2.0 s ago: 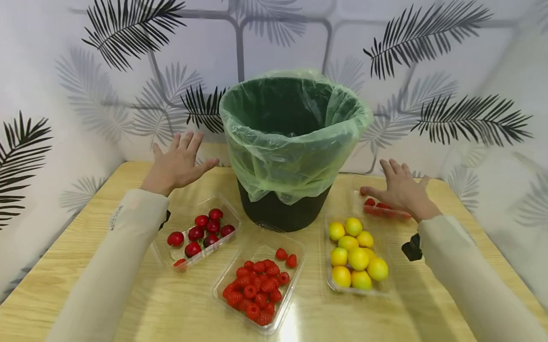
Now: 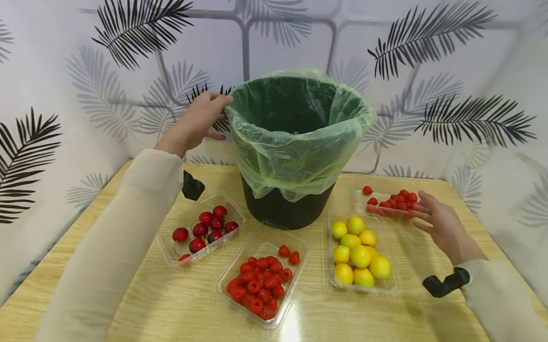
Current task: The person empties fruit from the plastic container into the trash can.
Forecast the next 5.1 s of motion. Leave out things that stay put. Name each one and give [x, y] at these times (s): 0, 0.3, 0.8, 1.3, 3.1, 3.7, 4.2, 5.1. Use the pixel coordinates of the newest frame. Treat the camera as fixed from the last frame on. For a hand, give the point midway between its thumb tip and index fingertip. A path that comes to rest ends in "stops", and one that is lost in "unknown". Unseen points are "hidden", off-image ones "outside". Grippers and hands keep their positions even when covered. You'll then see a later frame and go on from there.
clear plastic raspberry container: [389, 203] [389, 203] [389, 203] [390, 201] hidden [392, 196] [396, 192] [403, 178]
bunch of red raspberries: [398, 201] [398, 201] [398, 201] [400, 199] hidden [400, 194] [402, 190] [407, 175]
left hand: [234, 102] [243, 110] [244, 114] [241, 113] [242, 115] [237, 106] stops
right hand: [408, 191] [401, 198] [396, 204] [382, 201] unknown

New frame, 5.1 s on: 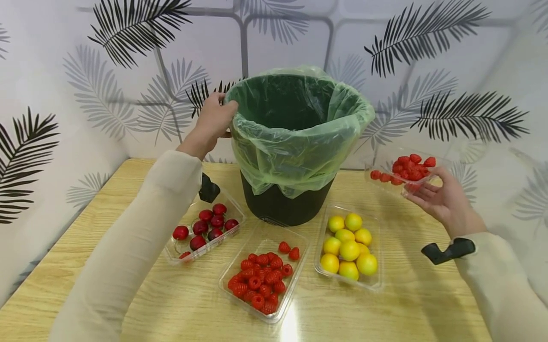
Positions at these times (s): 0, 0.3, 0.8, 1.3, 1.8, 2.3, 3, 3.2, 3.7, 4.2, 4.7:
clear plastic raspberry container: [402, 173] [406, 167] [413, 157] [423, 133] [432, 113] [420, 90] [388, 76] [377, 75] [360, 76] [352, 72] [346, 70]
bunch of red raspberries: [409, 169] [411, 162] [417, 153] [431, 131] [439, 110] [426, 87] [393, 72] [381, 71] [353, 87] [347, 84] [344, 81]
right hand: [412, 171] [418, 164] [431, 148] [443, 129] [451, 111] [436, 86] [399, 68] [388, 67] [371, 70] [362, 77] [362, 69]

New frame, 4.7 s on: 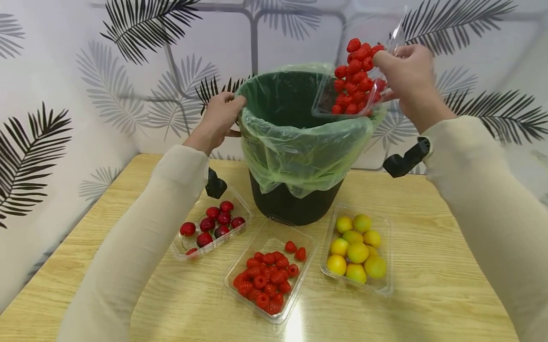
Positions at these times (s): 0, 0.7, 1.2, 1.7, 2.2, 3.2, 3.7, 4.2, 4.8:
clear plastic raspberry container: [360, 66] [352, 69] [350, 69] [348, 68] [348, 68] [348, 64] [349, 63] [347, 65] [342, 67]
bunch of red raspberries: [357, 79] [350, 84] [349, 87] [343, 99] [343, 103] [345, 98] [336, 107] [339, 98] [336, 95]
right hand: [377, 66] [370, 66] [369, 66] [367, 66] [367, 65] [363, 59] [364, 57] [363, 57] [356, 58]

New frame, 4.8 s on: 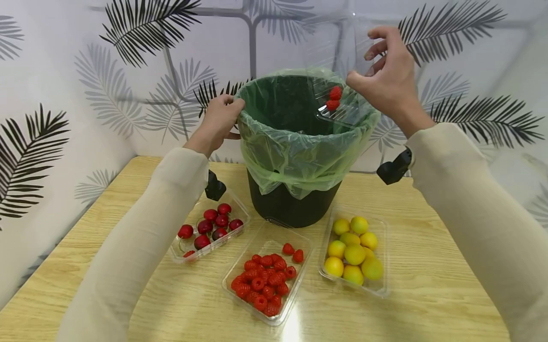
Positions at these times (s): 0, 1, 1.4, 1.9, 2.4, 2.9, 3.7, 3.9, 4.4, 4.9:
clear plastic raspberry container: [339, 72] [333, 77] [332, 77] [333, 77] [338, 71] [361, 59] [404, 59] [418, 61] [446, 80] [453, 107]
bunch of red raspberries: [334, 99] [331, 101] [317, 120] hidden hidden hidden hidden hidden hidden hidden
right hand: [353, 63] [347, 68] [346, 68] [346, 68] [352, 59] [372, 46] [425, 43] [438, 47] [461, 66] [463, 97]

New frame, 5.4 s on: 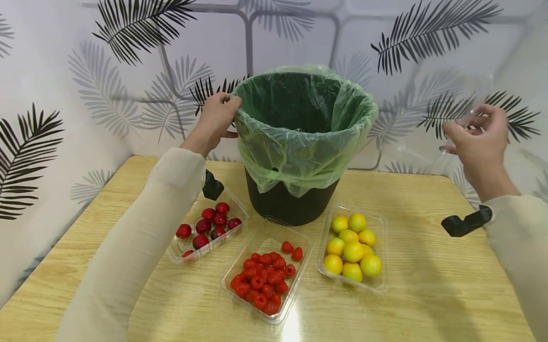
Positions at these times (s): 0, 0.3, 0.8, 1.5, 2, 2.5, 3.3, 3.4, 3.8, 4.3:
clear plastic raspberry container: [444, 123] [434, 136] [419, 163] [402, 182] [400, 189] [393, 197] [390, 201] stops
right hand: [444, 121] [438, 134] [425, 157] [413, 180] [406, 188] [405, 197] [405, 200] [405, 200] [403, 201] [403, 209]

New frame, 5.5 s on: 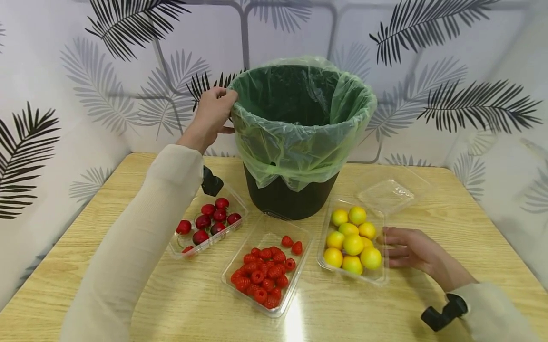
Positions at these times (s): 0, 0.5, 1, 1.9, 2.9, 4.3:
right hand: [373, 226] [365, 229] [364, 230] [362, 229] [371, 234] [375, 221]

